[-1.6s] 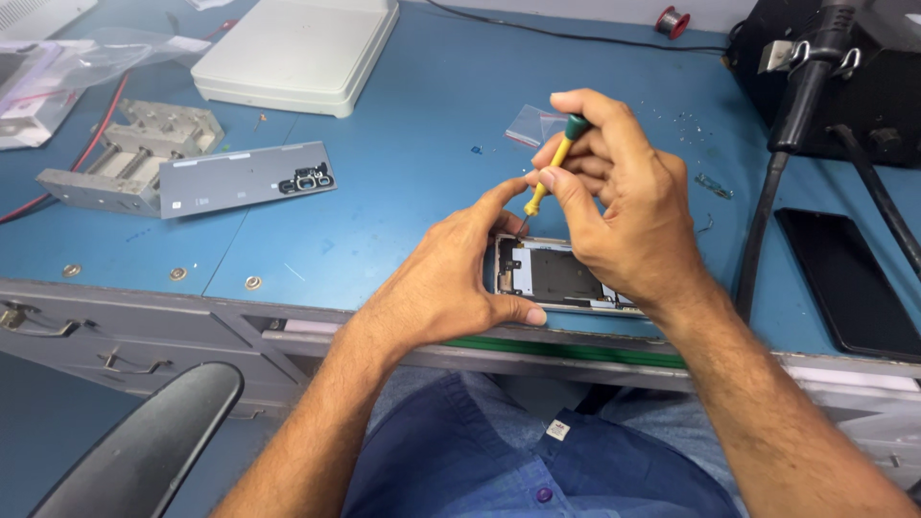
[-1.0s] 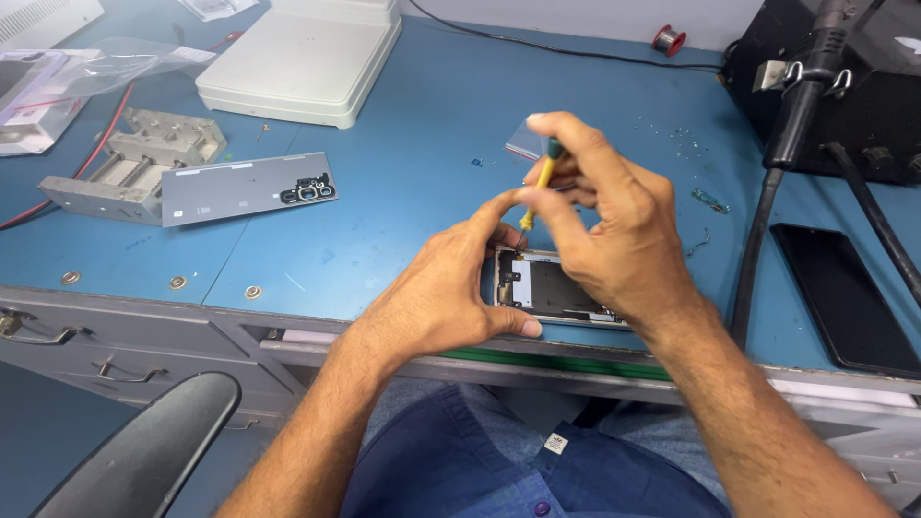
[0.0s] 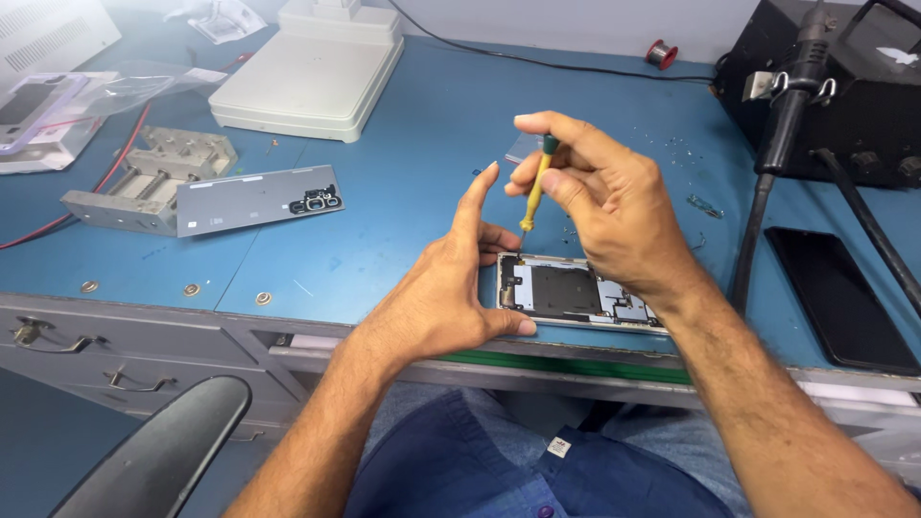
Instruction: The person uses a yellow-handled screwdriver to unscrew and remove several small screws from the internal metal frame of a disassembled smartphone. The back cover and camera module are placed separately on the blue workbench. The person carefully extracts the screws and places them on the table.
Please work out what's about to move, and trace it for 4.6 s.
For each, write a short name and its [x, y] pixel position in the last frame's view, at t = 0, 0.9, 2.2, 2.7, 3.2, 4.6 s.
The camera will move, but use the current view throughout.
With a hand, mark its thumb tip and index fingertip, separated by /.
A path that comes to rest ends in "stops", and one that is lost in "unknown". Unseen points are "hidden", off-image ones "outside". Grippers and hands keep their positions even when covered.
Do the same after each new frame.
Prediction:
yellow screwdriver with green cap: [537, 189] [539, 189] [673, 138] [545, 189] [514, 198] [513, 196]
left hand: [536, 333]/[487, 163] [503, 252]/[500, 137] [488, 239]/[510, 148] [475, 255]/[473, 168] [515, 335]/[484, 178] [510, 330]/[466, 168]
right hand: [534, 182]/[518, 134] [537, 182]/[524, 128] [684, 128]/[724, 60] [552, 184]/[557, 126] [504, 196]/[503, 137] [500, 188]/[490, 132]

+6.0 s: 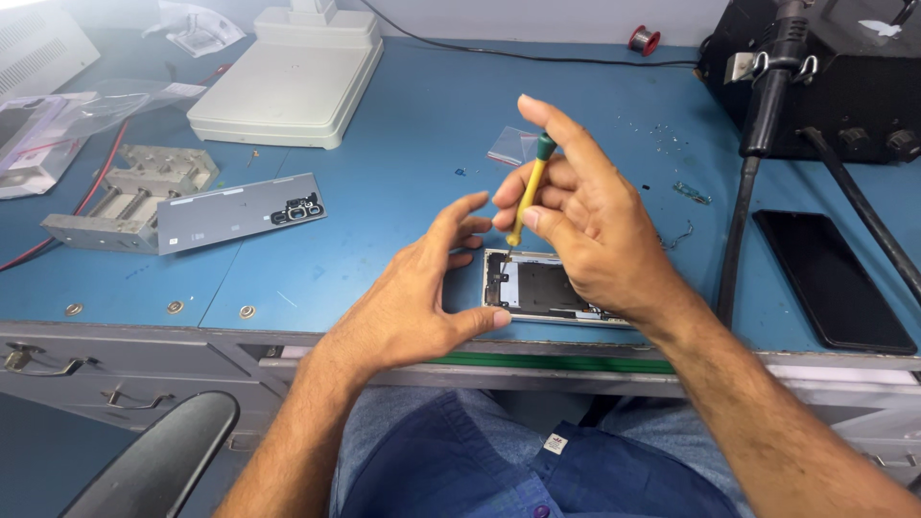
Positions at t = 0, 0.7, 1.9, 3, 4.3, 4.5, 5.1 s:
yellow screwdriver with green cap: [528, 196] [520, 216] [519, 210] [526, 200] [514, 213] [509, 216] [501, 226]
left hand: [506, 324]/[476, 184] [505, 327]/[470, 175] [503, 326]/[471, 171] [502, 326]/[471, 173] [471, 269]/[453, 177] [478, 279]/[462, 181] [481, 287]/[469, 186]
right hand: [526, 210]/[525, 105] [496, 229]/[493, 164] [517, 203]/[494, 141] [533, 196]/[522, 113] [522, 209]/[514, 132] [518, 213]/[505, 138] [495, 232]/[481, 170]

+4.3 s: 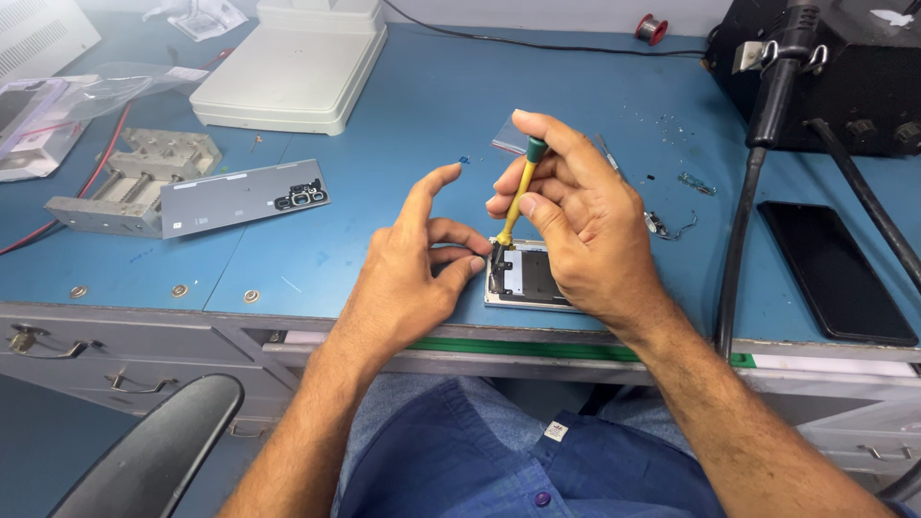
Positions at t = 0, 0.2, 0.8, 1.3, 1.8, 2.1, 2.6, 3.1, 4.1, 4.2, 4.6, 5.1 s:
yellow screwdriver with green cap: [518, 201] [513, 205] [505, 215] [505, 214] [498, 210] [499, 212] [499, 213] [504, 212] [510, 210] [507, 214] [496, 227] [504, 231]
left hand: [474, 258]/[457, 166] [480, 268]/[465, 169] [483, 276]/[472, 174] [511, 314]/[472, 168] stops
right hand: [526, 197]/[519, 119] [521, 201]/[510, 125] [498, 220]/[485, 158] [484, 222]/[481, 158] [489, 219]/[476, 155] [491, 215]/[480, 154] [493, 217]/[472, 153] [498, 215]/[480, 143] [522, 211]/[502, 127] [518, 215]/[497, 132] [483, 238]/[473, 171] [483, 239]/[481, 170]

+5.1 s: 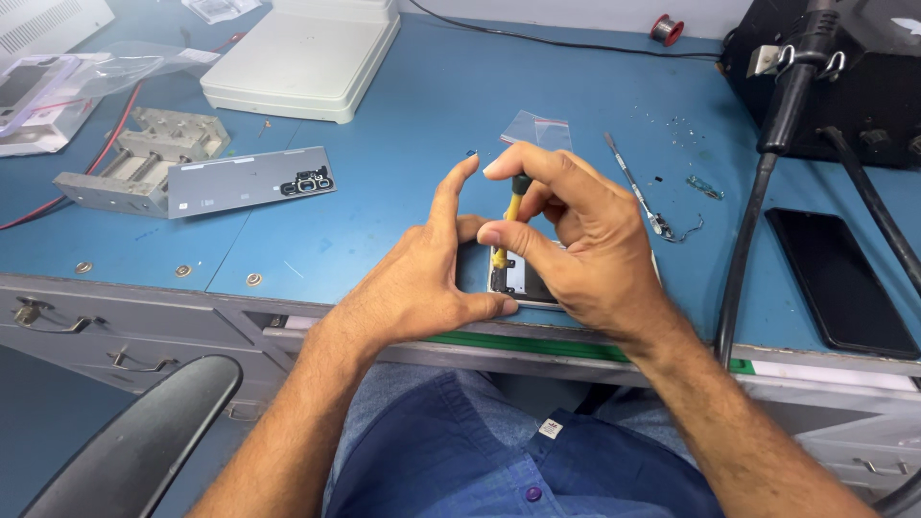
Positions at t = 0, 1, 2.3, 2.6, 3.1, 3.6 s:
yellow screwdriver with green cap: [508, 226] [502, 228] [534, 209] [531, 211] [521, 229] [513, 230]
right hand: [487, 233]/[488, 164] [489, 225]/[470, 166] [537, 210]/[524, 128] [532, 211]/[518, 135] [515, 236]/[502, 175] [499, 225]/[488, 173]

